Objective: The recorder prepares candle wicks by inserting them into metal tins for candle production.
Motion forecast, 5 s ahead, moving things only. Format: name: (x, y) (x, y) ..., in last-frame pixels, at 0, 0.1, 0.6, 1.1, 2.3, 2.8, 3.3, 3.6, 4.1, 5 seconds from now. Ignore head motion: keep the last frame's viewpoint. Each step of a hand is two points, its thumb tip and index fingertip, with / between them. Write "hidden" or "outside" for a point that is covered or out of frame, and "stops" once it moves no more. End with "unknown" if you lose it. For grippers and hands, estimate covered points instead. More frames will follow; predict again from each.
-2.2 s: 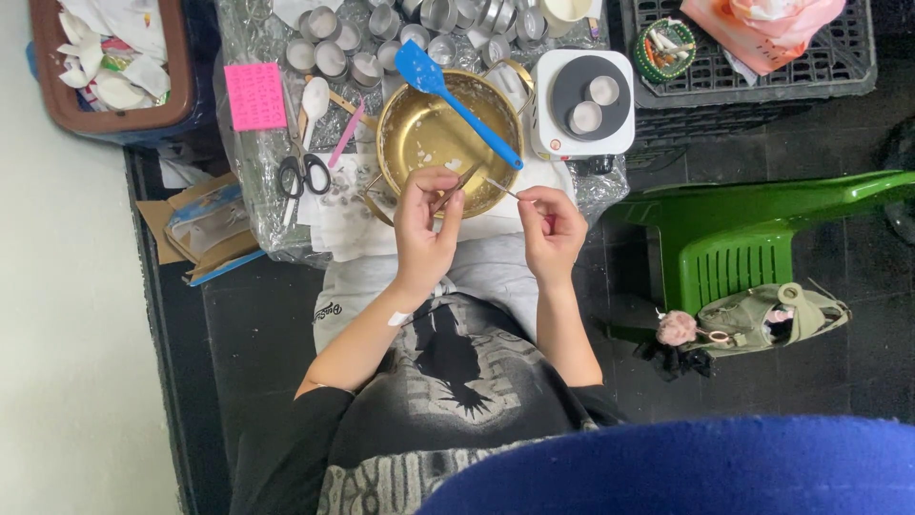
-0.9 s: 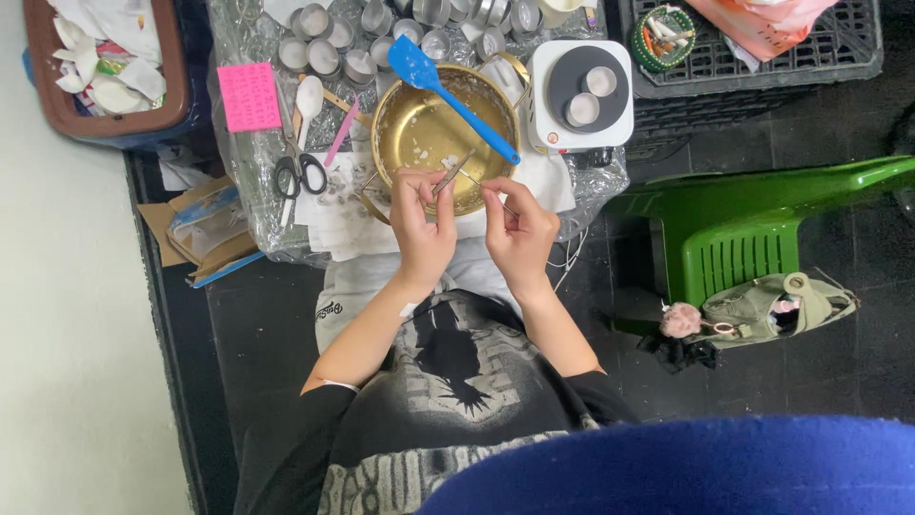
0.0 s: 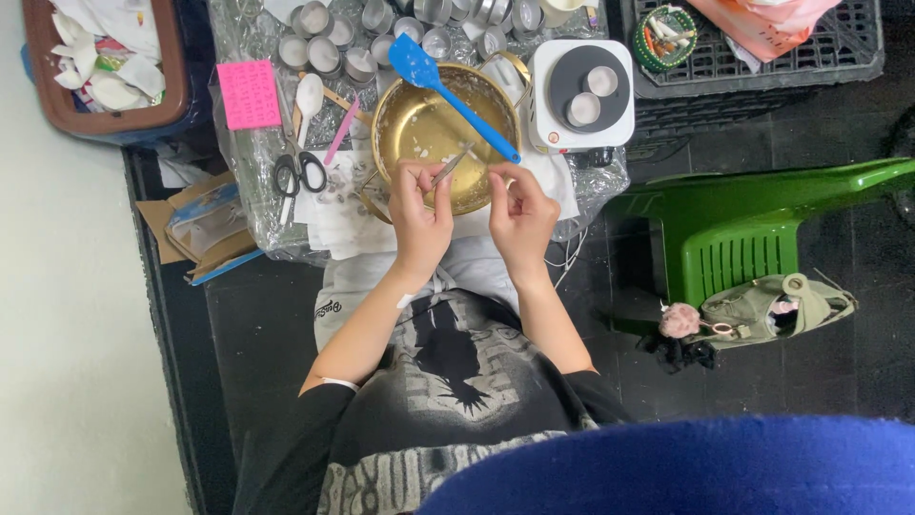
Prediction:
thin pink-handled tool: (488, 166) (490, 162) (498, 178) (476, 185) (505, 168) (481, 194) (496, 176) (506, 179) (513, 188) (535, 198)
left hand: (446, 175)/(430, 183) (447, 178)/(432, 182) (437, 171)/(439, 159) (442, 176)/(443, 168) (448, 190)/(445, 192) (446, 189)/(441, 189) (444, 186)/(426, 196) (437, 179)/(425, 170) (444, 180)/(435, 172) (444, 181)/(436, 173)
right hand: (494, 175)/(497, 171) (499, 169)/(500, 165) (501, 185)/(501, 180) (484, 191)/(487, 184) (511, 179)/(512, 173) (489, 200)/(492, 195) (505, 186)/(508, 181) (510, 182)/(513, 185) (522, 193)/(520, 204) (544, 204)/(542, 212)

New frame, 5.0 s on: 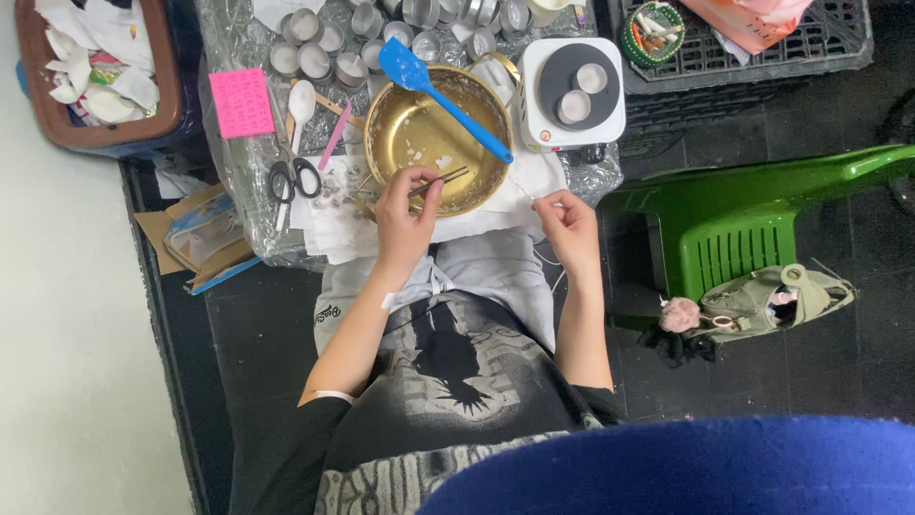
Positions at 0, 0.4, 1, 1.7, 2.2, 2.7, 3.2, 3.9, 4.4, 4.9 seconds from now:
gold two-handled pot: (437, 140) (437, 140) (437, 140) (437, 140) (441, 139) (444, 140) (443, 139) (442, 138) (442, 138) (426, 125)
metal tweezers: (440, 179) (442, 180) (443, 182) (452, 184) (456, 174) hidden hidden (459, 168) (441, 159) (443, 160)
thin pink-handled tool: (529, 197) (526, 174) (533, 164) (528, 156) (527, 168) (523, 178) (505, 194) (500, 194) (512, 165) (503, 172)
left hand: (438, 183)/(429, 175) (440, 184)/(432, 176) (444, 186)/(435, 178) (452, 190)/(448, 184) (454, 180)/(449, 176) (451, 173)/(443, 182) (450, 173)/(443, 181) (492, 197)/(466, 178) (434, 171)/(431, 167) (428, 172)/(432, 145)
right hand: (538, 203)/(537, 212) (532, 182)/(535, 179) (540, 171)/(538, 163) (537, 164)/(533, 155) (541, 177)/(528, 170) (531, 184)/(527, 182) (513, 199)/(508, 194) (510, 202)/(508, 193) (522, 181)/(514, 178) (487, 194)/(506, 194)

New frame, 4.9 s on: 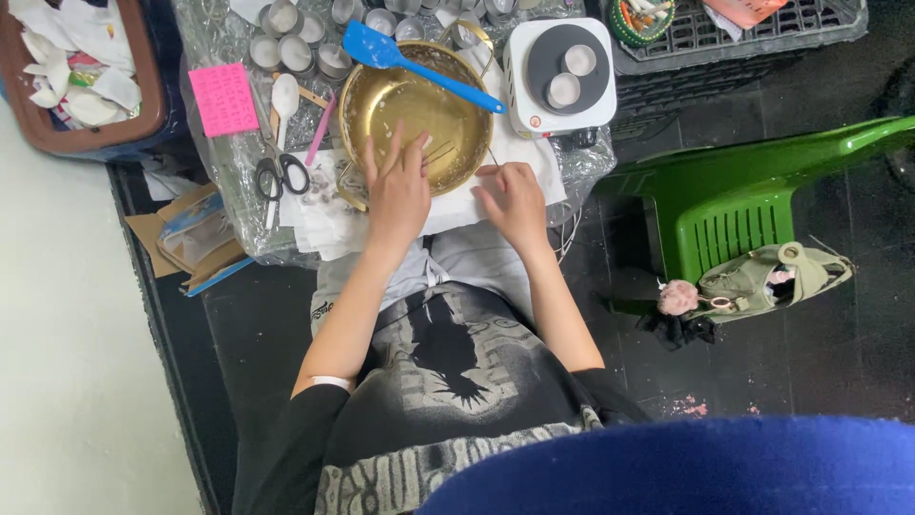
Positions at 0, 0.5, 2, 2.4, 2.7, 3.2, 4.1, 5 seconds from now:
gold two-handled pot: (416, 119) (416, 120) (414, 119) (434, 128) stops
metal tweezers: (435, 154) (361, 168) (337, 159) (363, 178) (336, 161) (326, 140) (346, 166) (383, 223)
thin pink-handled tool: (496, 164) hidden hidden (460, 132) (451, 141) (457, 147) (467, 158) (375, 124)
left hand: (420, 167)/(423, 140) (386, 178)/(368, 165) (356, 182)/(333, 139) (402, 210)/(366, 170) (364, 173)/(347, 178) (360, 150)/(341, 150) (351, 176)/(344, 159) (401, 212)/(384, 213)
right hand: (481, 187)/(500, 187) (490, 175)/(513, 188) (485, 175)/(500, 180) (453, 153)/(471, 160) (448, 149)/(457, 157) (397, 122)/(399, 116) (460, 157)/(446, 149) (371, 142)/(369, 138)

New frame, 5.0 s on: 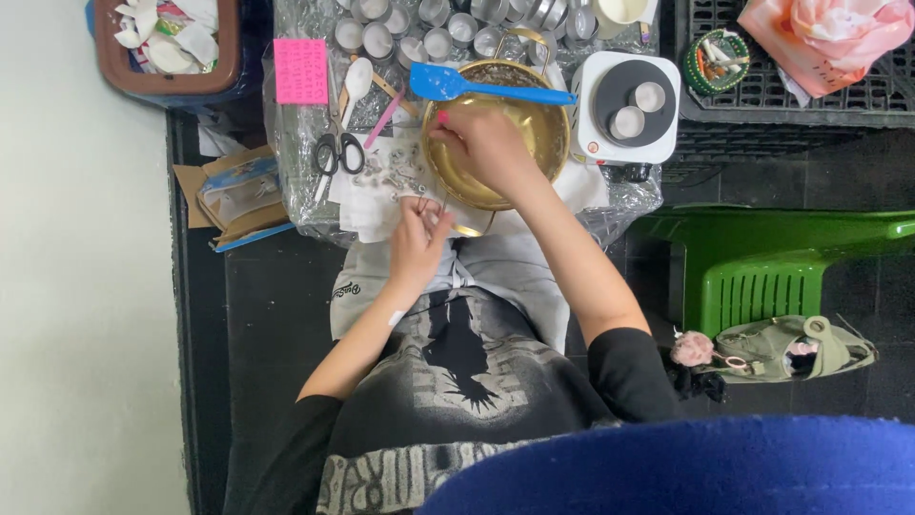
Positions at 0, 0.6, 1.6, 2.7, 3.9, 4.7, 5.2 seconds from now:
gold two-handled pot: (496, 136) (496, 136) (496, 136) (486, 144) (486, 142) (480, 147) (477, 143)
metal tweezers: (426, 217) (429, 198) (422, 186) (475, 192) stops
thin pink-handled tool: (443, 120) (416, 149) (456, 176) (529, 161) (532, 201) (537, 83) (534, 86)
left hand: (445, 210)/(428, 208) (449, 197)/(440, 202) (445, 195)/(438, 195) (490, 186)/(481, 175) (489, 192)/(482, 173) (470, 194)/(462, 183) (470, 194)/(464, 182)
right hand: (436, 136)/(434, 132) (425, 156)/(420, 151) (451, 185)/(444, 179) (512, 168)/(510, 162) (514, 198)/(521, 198) (523, 80)/(530, 78) (523, 84)/(530, 82)

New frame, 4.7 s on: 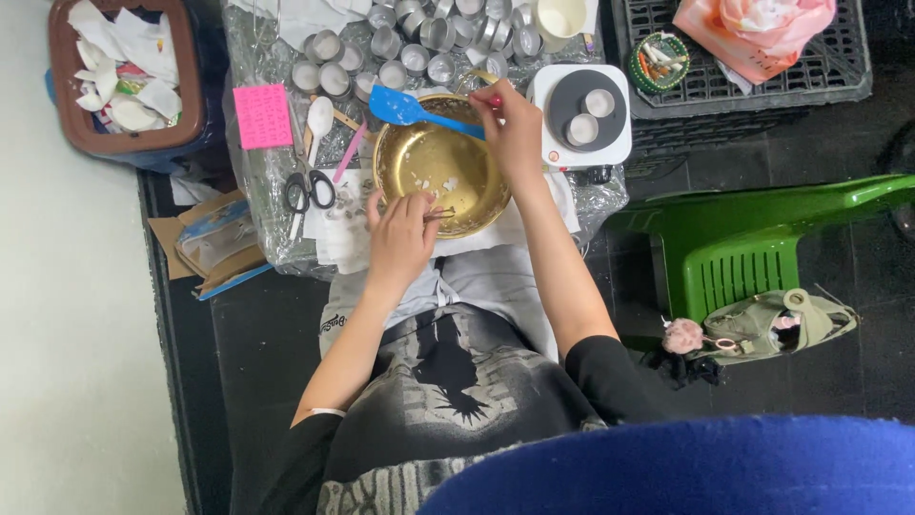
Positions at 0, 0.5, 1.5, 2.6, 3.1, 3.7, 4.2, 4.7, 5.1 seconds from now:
metal tweezers: (437, 215) (440, 212) (439, 210) (439, 207) (438, 208) (438, 206) (437, 206) (436, 204) (421, 200)
thin pink-handled tool: (488, 100) (485, 103) (487, 106) (485, 105) (493, 104) (483, 103) (489, 103) (490, 104) (501, 124)
right hand: (474, 99)/(480, 96) (475, 102)/(480, 99) (480, 105)/(482, 101) (480, 101)/(483, 101) (482, 102)/(486, 103) (478, 99)/(484, 101) (481, 100)/(486, 102) (482, 103)/(488, 103) (493, 122)/(498, 125)

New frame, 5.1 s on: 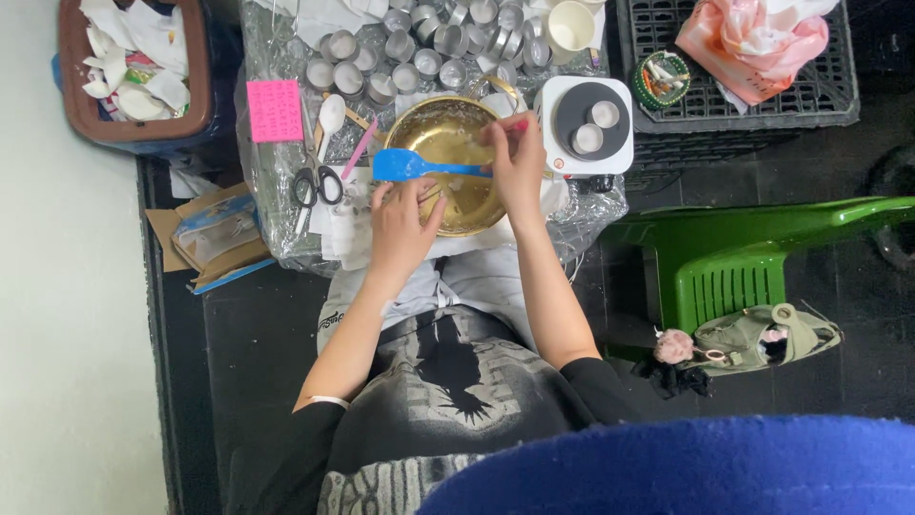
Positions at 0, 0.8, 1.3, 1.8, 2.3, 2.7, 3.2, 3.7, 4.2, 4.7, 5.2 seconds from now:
blue silicone spatula: (446, 169) (446, 169) (446, 169) (446, 169) (446, 169) (381, 157) (317, 149) (317, 157) stops
metal tweezers: (427, 196) (476, 238) (480, 233) (465, 219) (435, 212) (425, 207) (413, 202) (401, 196) (397, 170) stops
thin pink-handled tool: (508, 127) (525, 115) (513, 125) (516, 130) (547, 143) (444, 196) (481, 190) (496, 163) (507, 134) (509, 118) (505, 111)
left hand: (442, 203)/(431, 192) (474, 244)/(463, 222) (473, 240)/(464, 230) (474, 226)/(464, 213) (453, 210)/(435, 202) (401, 180)/(386, 198) (326, 166)/(309, 166) (415, 197)/(398, 190) (398, 185)/(386, 150) (398, 188)/(384, 143) (398, 186)/(386, 151)
right hand: (500, 124)/(505, 128) (516, 116)/(525, 115) (510, 123)/(509, 120) (506, 125)/(508, 126) (538, 137)/(541, 139) (431, 193)/(435, 190) (476, 189)/(481, 185) (489, 162)/(488, 153) (503, 131)/(499, 120) (500, 112)/(497, 107) (498, 109)/(492, 103)

